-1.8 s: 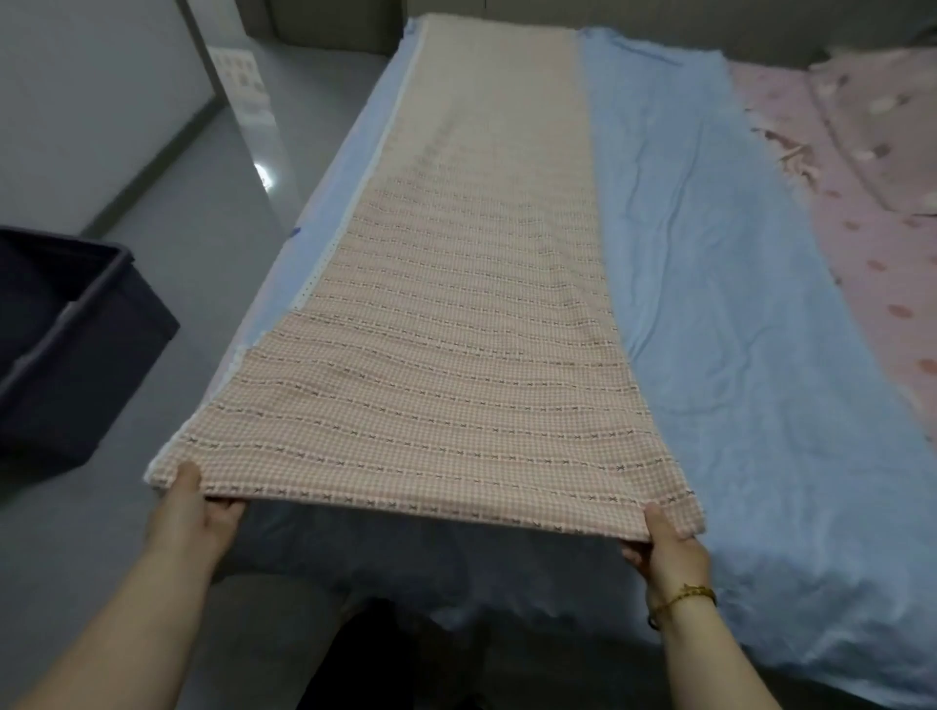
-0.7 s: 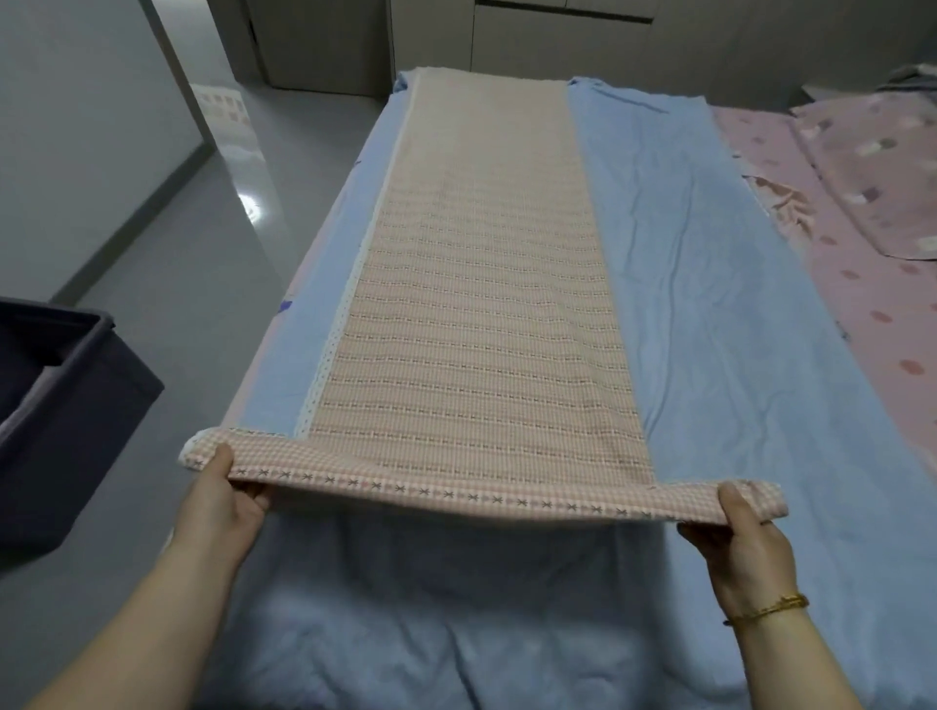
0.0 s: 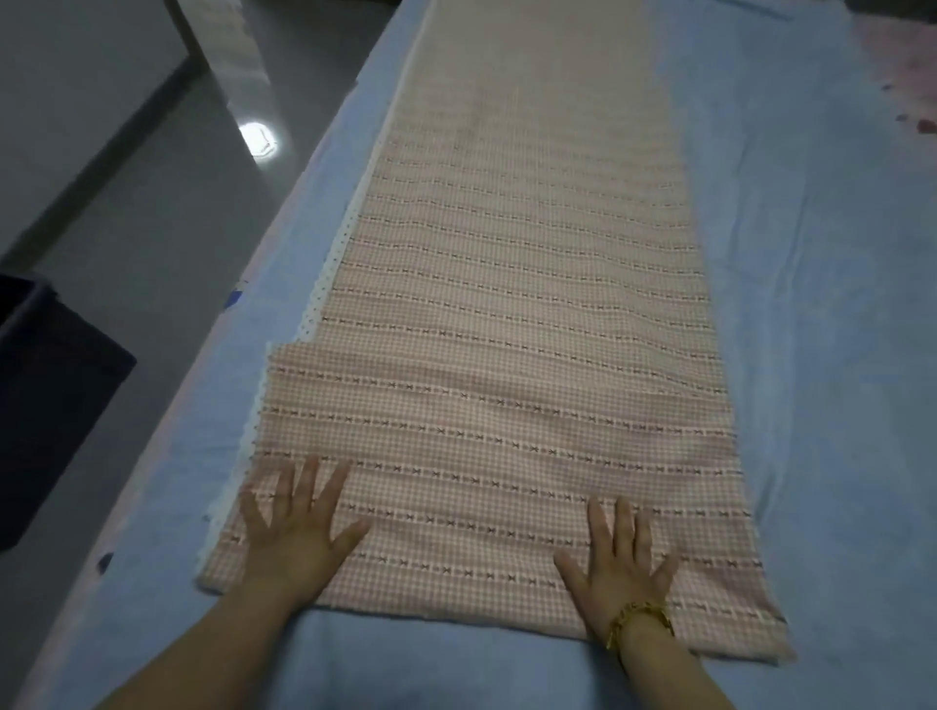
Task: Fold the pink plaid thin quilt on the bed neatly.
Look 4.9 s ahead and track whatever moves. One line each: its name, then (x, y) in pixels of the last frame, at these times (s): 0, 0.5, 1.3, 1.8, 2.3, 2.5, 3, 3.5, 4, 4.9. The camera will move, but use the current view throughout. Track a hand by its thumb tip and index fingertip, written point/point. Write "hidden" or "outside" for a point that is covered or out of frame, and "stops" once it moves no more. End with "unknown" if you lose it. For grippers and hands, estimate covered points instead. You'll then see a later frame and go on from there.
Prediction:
pink plaid thin quilt: (512, 315) (501, 333) (431, 288) (461, 279) (469, 329) (480, 356) (467, 366) (479, 164) (516, 158) (513, 168)
left hand: (375, 521)/(335, 446) (379, 514)/(352, 445) (304, 498)/(347, 452) (440, 380)/(462, 343) (496, 445)/(531, 448) (464, 619)/(538, 582) (491, 566)/(559, 590) (538, 255)/(602, 252) (577, 197)/(581, 210) (527, 214)/(566, 187)
right hand: (554, 539)/(594, 493) (558, 532)/(590, 490) (304, 603)/(362, 565) (400, 545)/(461, 584) (395, 570)/(443, 630) (361, 574)/(414, 636) (331, 554)/(389, 595) (399, 234)/(451, 238) (436, 198)/(448, 214) (461, 272)/(475, 304)

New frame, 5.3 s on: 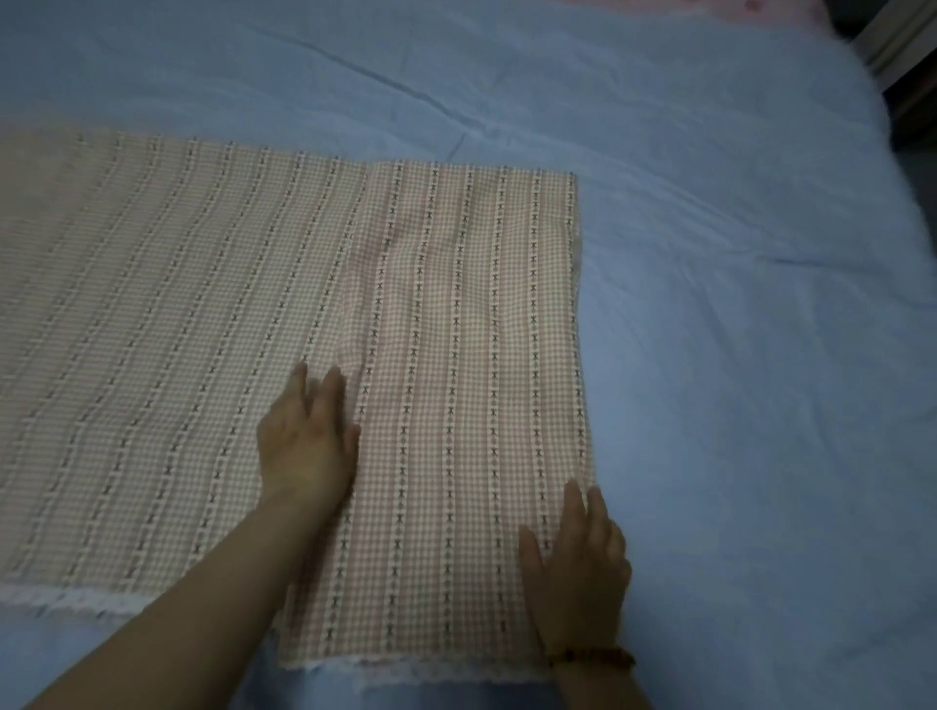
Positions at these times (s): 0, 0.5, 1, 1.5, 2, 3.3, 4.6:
pink plaid thin quilt: (300, 388) (326, 391) (361, 354) (377, 341) (400, 361) (20, 364) (83, 327)
left hand: (362, 432)/(337, 382) (401, 428)/(353, 395) (388, 246)/(357, 203) (414, 256)/(408, 234) (576, 361)/(583, 299) (58, 295)/(43, 281) (304, 331)/(321, 238)
right hand: (520, 539)/(552, 504) (558, 541)/(590, 498) (543, 290)/(570, 285) (538, 310)/(572, 296) (534, 494)/(547, 479) (51, 486)/(77, 461) (241, 466)/(307, 413)

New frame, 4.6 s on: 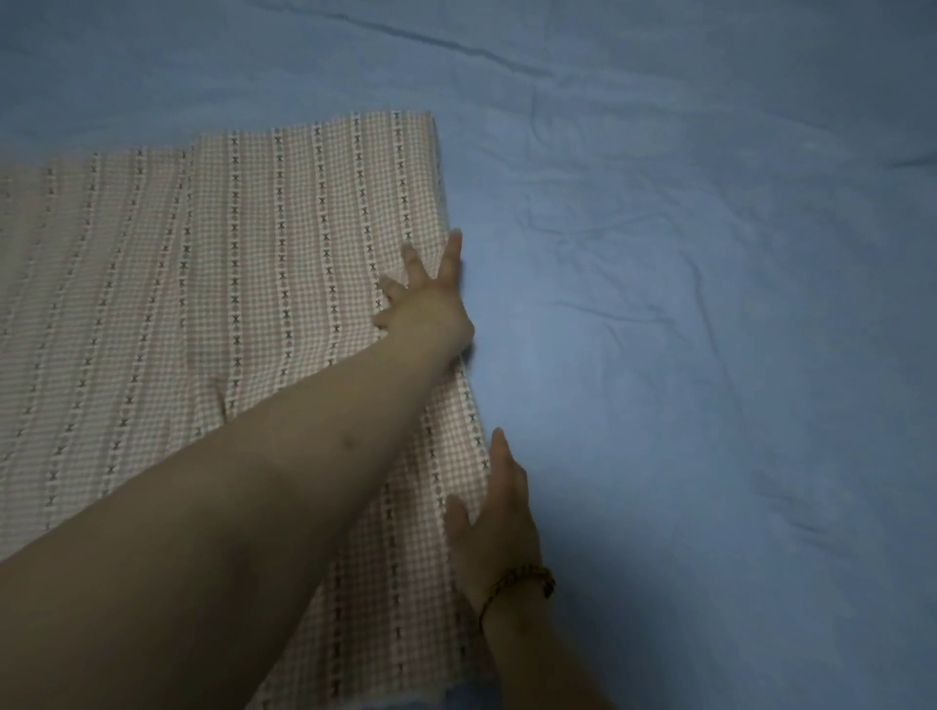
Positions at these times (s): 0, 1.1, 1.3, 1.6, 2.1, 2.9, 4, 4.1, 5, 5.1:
pink plaid thin quilt: (249, 373) outside outside outside outside outside outside outside outside outside
left hand: (451, 331)/(451, 227) outside outside outside outside (124, 335)/(156, 268) outside outside outside outside
right hand: (451, 484)/(495, 416) outside outside outside/(23, 465) outside/(64, 462) (6, 558)/(118, 457) unknown

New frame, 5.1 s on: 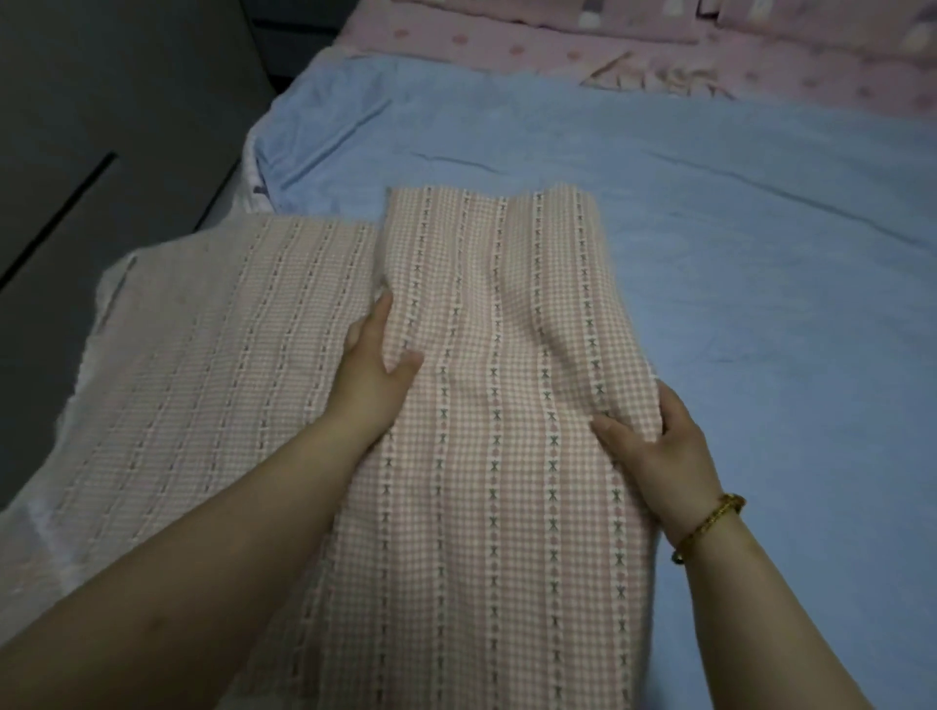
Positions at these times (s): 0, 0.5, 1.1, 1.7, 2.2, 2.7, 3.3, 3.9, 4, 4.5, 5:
pink plaid thin quilt: (425, 454) (408, 480) (355, 486) (285, 439) (291, 444) (322, 449) (393, 453) (196, 435) (138, 414) (155, 455) (158, 468)
left hand: (418, 339)/(383, 284) (431, 457)/(385, 417) (319, 542)/(314, 529) outside outside (434, 485)/(453, 421) (650, 409)/(568, 337) (267, 306)/(263, 229) (147, 292)/(144, 213) (131, 427)/(137, 384) (289, 543)/(201, 451)
right hand: (587, 413)/(607, 368) (590, 499)/(584, 480) (484, 614)/(510, 553) (153, 601)/(216, 500) (90, 599)/(193, 510) (531, 477)/(578, 435) (551, 517)/(569, 445) (128, 563)/(213, 434) (4, 551)/(72, 417) (208, 473)/(265, 461) (265, 333)/(291, 346)

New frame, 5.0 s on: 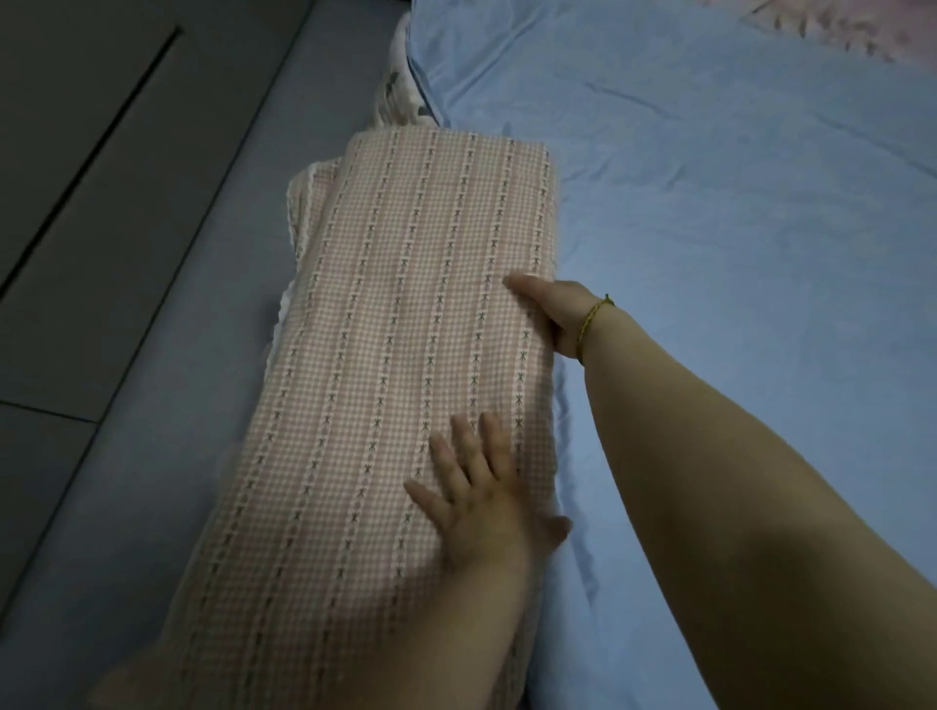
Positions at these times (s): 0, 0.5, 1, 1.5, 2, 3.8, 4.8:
pink plaid thin quilt: (403, 410) (358, 350) outside outside outside (795, 494) outside
left hand: (558, 493)/(468, 399) (368, 418)/(385, 336) unknown
right hand: (506, 279)/(506, 293) (426, 191)/(434, 144) outside outside (823, 513)/(838, 467) (506, 585)/(488, 491) (853, 495)/(865, 454)

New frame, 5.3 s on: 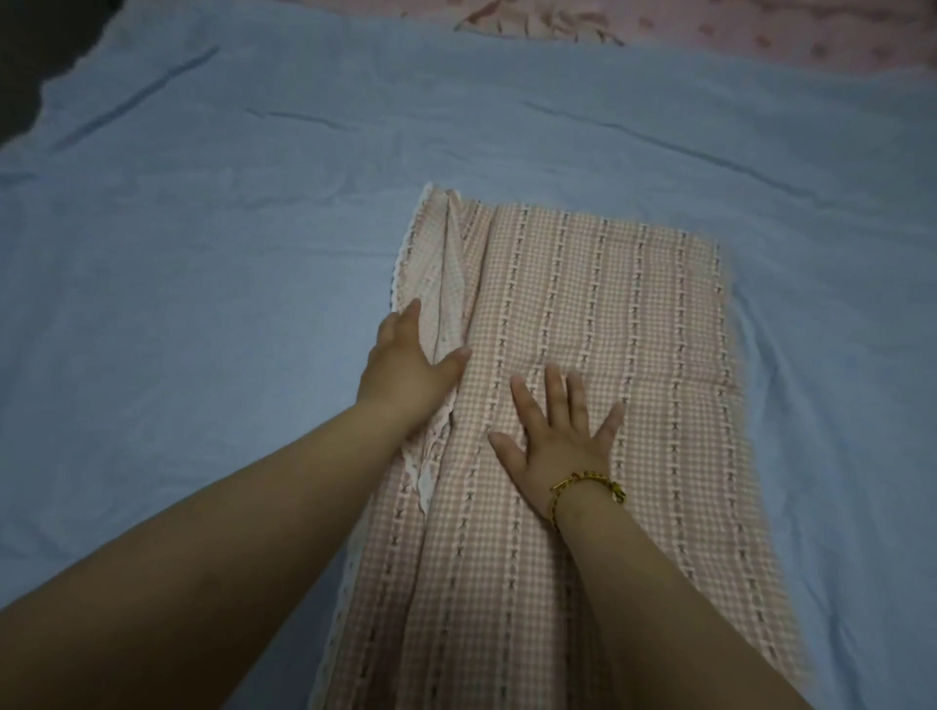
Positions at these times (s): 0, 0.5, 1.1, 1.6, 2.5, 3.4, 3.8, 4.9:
pink plaid thin quilt: (571, 447) (569, 392) (602, 386) (617, 444) (681, 627) outside outside (604, 338)
left hand: (467, 341)/(410, 291) (438, 254)/(448, 247) (552, 303)/(547, 253) (486, 445)/(461, 384) outside outside (575, 429)/(605, 450) (579, 295)/(564, 262)
right hand: (489, 424)/(517, 365) (494, 401)/(510, 388) (499, 397)/(518, 388) (540, 444)/(536, 382) outside outside (904, 498)/(886, 501) (614, 309)/(643, 274)

